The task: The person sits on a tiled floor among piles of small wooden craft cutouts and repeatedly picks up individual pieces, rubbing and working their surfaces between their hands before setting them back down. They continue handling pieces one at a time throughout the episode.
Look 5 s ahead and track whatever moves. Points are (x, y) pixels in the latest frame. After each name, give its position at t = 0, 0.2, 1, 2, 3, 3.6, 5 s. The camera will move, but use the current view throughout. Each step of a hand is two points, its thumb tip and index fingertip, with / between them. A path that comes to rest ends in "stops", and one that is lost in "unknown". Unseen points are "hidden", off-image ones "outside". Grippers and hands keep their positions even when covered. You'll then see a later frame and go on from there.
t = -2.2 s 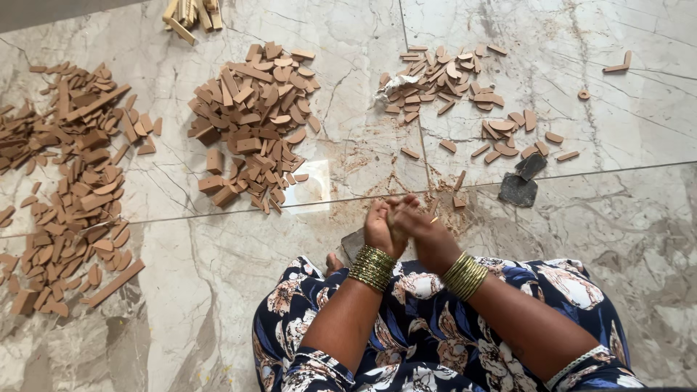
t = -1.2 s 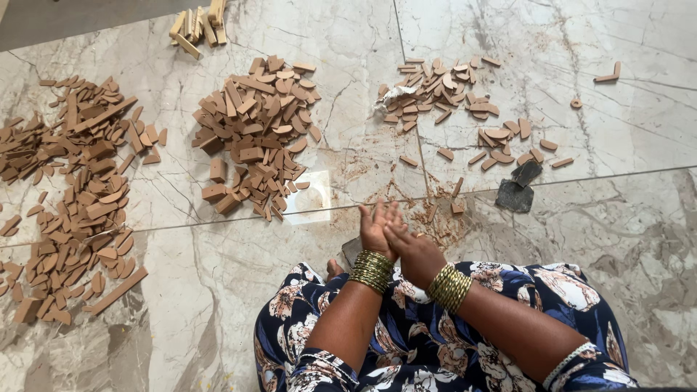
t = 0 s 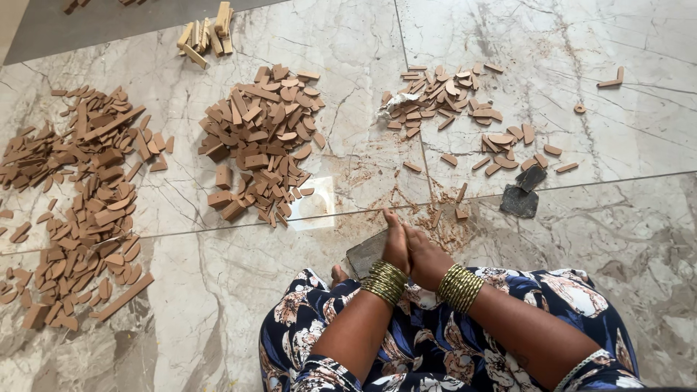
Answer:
small folded sandpaper piece: hidden hidden (424, 226) hidden (439, 216) hidden hidden
left hand: (385, 214)/(385, 211) (379, 219)/(377, 212) (423, 241)/(425, 235) (426, 243)/(422, 248) (430, 231)/(423, 228) (412, 228)/(413, 240) (409, 222)/(418, 236)
right hand: (405, 265)/(410, 225) (404, 262)/(401, 227) (422, 233)/(425, 214) (425, 236)/(423, 217) (448, 229)/(437, 198) (438, 223)/(428, 199) (431, 228)/(418, 204)

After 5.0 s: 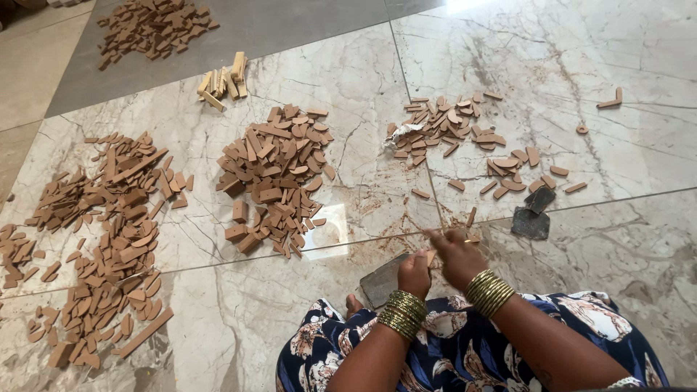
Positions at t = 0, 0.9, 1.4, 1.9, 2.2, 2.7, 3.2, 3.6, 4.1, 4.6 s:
small folded sandpaper piece: hidden (443, 245) (454, 240) (455, 235) (433, 254) (434, 260) (434, 263) (436, 261) stops
left hand: (421, 248)/(431, 261) (433, 260)/(430, 257) (441, 259)/(436, 255) (443, 252)/(442, 255) (425, 248)/(433, 259) (416, 242)/(423, 245) (422, 251)/(433, 256) (430, 249)/(442, 262) (443, 270)/(442, 262) (438, 268)/(444, 263)
right hand: (444, 253)/(429, 230) (454, 256)/(440, 225) (466, 252)/(446, 219) (466, 247)/(450, 213) (448, 263)/(424, 232) (447, 267)/(423, 240) (432, 281)/(417, 237) (455, 251)/(435, 228) (444, 265)/(423, 236) (443, 271)/(423, 240)

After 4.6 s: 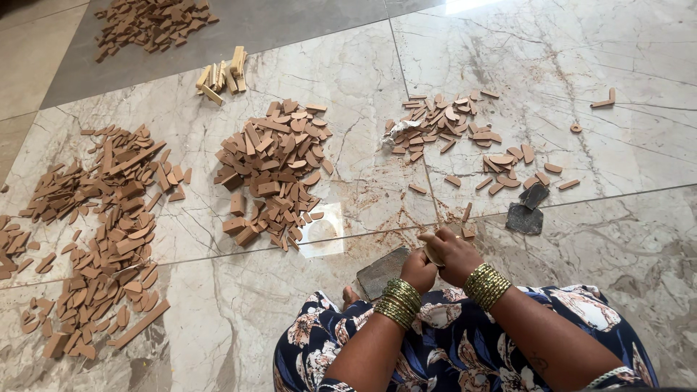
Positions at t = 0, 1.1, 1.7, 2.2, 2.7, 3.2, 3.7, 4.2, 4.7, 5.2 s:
small folded sandpaper piece: (432, 253) (434, 251) (431, 252) (426, 255) (423, 252) (424, 252) (426, 252) (387, 206) (417, 222) (444, 235)
small flat brown wooden cutout: hidden hidden hidden hidden (414, 247) (410, 249) (384, 234) (359, 219) hidden hidden
left hand: (434, 264)/(440, 259) (414, 243)/(428, 259) (428, 251)/(435, 254) (420, 248)/(426, 247) (410, 246)/(418, 254) (402, 243)/(410, 256) (415, 235)/(421, 247) (356, 223)/(360, 218) (348, 213)/(332, 209) (409, 256)/(408, 245)
right hand: (439, 266)/(419, 236) (436, 255)/(416, 225) (443, 258)/(417, 231) (427, 255)/(408, 241) (432, 250)/(414, 224) (435, 244)/(417, 237) (421, 257)/(412, 231) (376, 224)/(369, 205) (431, 257)/(415, 239) (446, 240)/(438, 232)

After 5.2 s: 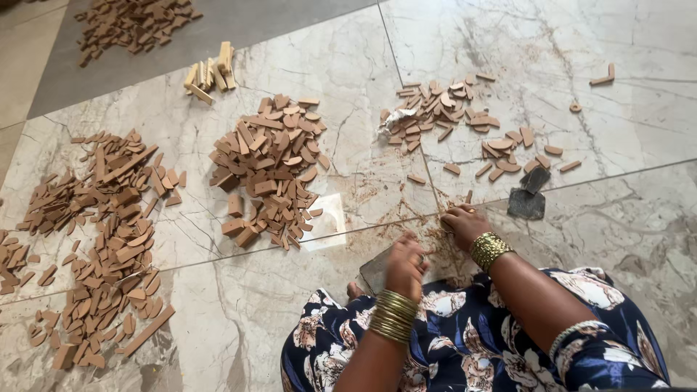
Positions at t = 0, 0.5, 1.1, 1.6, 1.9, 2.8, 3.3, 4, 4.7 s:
small folded sandpaper piece: (445, 223) (440, 226) (443, 225) (445, 225) (441, 219) (437, 230) (427, 237) (444, 218) hidden
thin brown wooden cutout strip: hidden (431, 228) (419, 237) (426, 245) (423, 243) (431, 244) (418, 240) (417, 225) (418, 238)
left hand: (412, 246)/(410, 235) (422, 236)/(414, 229) (424, 240)/(424, 240) (429, 249)/(423, 243) (432, 247)/(425, 241) (434, 249)/(428, 244) (419, 242)/(414, 236) (409, 230)/(411, 229) (418, 236)/(419, 238)
right hand: (448, 228)/(440, 220) (443, 234)/(435, 222) (432, 234)/(416, 225) (447, 230)/(446, 226) (443, 224)/(440, 219) (439, 236)/(436, 226) (428, 244)/(423, 234) (451, 223)/(437, 206) (434, 233)/(415, 213)

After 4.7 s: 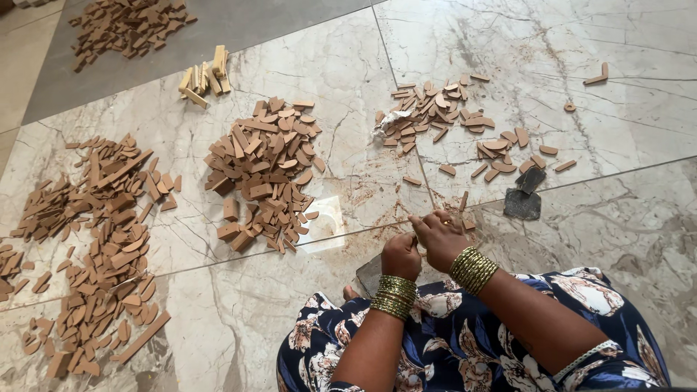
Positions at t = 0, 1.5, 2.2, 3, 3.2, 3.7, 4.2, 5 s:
thin brown wooden cutout strip: (415, 240) (417, 254) (420, 234) (423, 229) (418, 228) (418, 233) (412, 236) (422, 235)
right hand: (431, 235)/(412, 214) (421, 248)/(404, 213) (430, 226)/(417, 206) (444, 225)/(425, 205) (440, 220)/(425, 198) (445, 216)/(433, 196) (447, 224)/(434, 202) (433, 228)/(412, 209)

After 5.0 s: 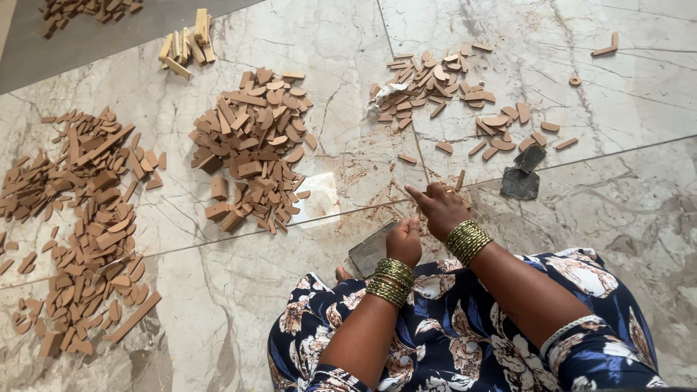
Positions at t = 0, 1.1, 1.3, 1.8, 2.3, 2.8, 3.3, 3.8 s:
small folded sandpaper piece: hidden hidden (424, 203) (431, 200) (439, 200) (444, 199) (361, 217) hidden
left hand: (415, 219)/(417, 230) (409, 219)/(409, 228) (405, 221)/(406, 230) (407, 218)/(410, 223) (413, 213)/(416, 228) (410, 199)/(420, 208) (393, 185)/(384, 180) (406, 189)/(397, 183)
right hand: (428, 207)/(407, 187) (422, 213)/(398, 194) (431, 205)/(417, 184) (434, 200)/(424, 193) (435, 203)/(428, 188) (428, 206)/(423, 194) (379, 207)/(381, 189) (443, 237)/(431, 224)

